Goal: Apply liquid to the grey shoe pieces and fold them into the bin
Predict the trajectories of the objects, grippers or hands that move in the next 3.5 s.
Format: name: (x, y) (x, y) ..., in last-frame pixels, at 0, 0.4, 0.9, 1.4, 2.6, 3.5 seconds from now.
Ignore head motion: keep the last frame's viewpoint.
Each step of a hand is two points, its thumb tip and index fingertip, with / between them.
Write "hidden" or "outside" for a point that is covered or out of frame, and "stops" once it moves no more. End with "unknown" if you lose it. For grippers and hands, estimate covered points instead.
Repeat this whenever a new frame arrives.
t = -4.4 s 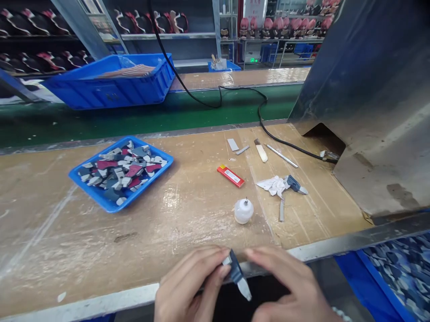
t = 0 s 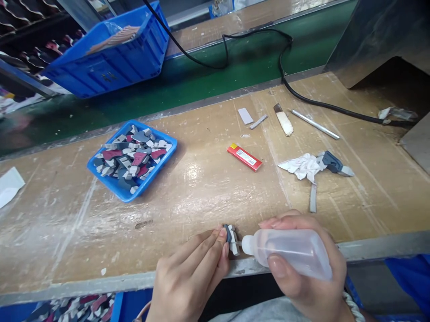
translucent squeeze bottle with needle tip: (289, 250) (282, 256) (280, 261) (280, 262) (262, 226) (262, 226)
grey and white shoe piece: (230, 239) (228, 237) (227, 239) (227, 240) (225, 307) outside
left hand: (223, 248)/(230, 245) (221, 242)/(228, 247) (222, 240)/(229, 246) (221, 242)/(228, 249) outside/(219, 280) unknown
right hand: (260, 260)/(276, 232) (256, 264)/(270, 238) (258, 268)/(270, 240) (261, 263)/(271, 237) (295, 268)/(296, 244) outside/(212, 296)

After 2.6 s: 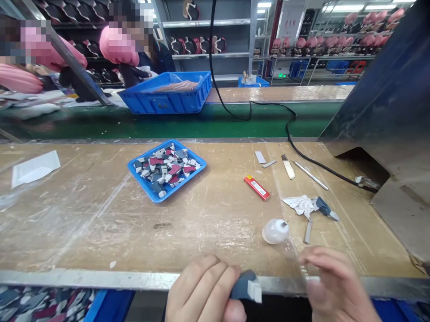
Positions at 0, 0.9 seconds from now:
grey and white shoe piece: (245, 287) outside
left hand: (243, 306)/(238, 271) outside
right hand: (295, 273)/(297, 254) outside/(229, 288)

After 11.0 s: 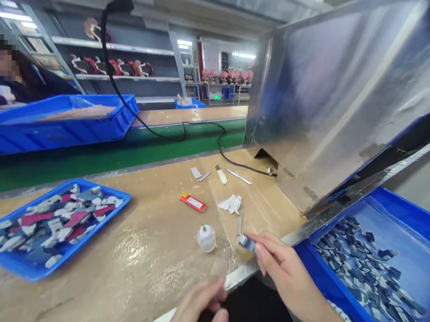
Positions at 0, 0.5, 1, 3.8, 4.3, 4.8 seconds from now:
translucent squeeze bottle with needle tip: (206, 238) (206, 238) (206, 238) hidden hidden (208, 259)
grey and white shoe piece: (247, 242) (211, 321) (202, 310) (169, 280) (169, 279) (176, 286)
right hand: (255, 243)/(241, 238) outside/(201, 312) outside/(192, 300) unknown

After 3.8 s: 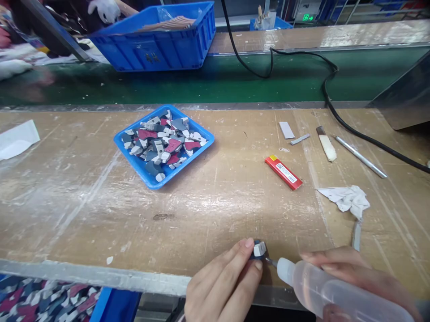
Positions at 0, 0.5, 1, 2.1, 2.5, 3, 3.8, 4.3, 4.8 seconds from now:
translucent squeeze bottle with needle tip: hidden hidden outside outside (392, 317) (354, 276) (323, 244) (337, 257) (337, 257)
grey and white shoe piece: (257, 250) (259, 250) (268, 264) (261, 252) (258, 253) (258, 254) (254, 270) outside outside
left hand: (252, 284)/(261, 268) (248, 283)/(262, 269) (262, 273)/(268, 259) (250, 261)/(259, 263) (247, 261)/(256, 263) (246, 260)/(257, 261) (252, 279)/(257, 258) outside unknown

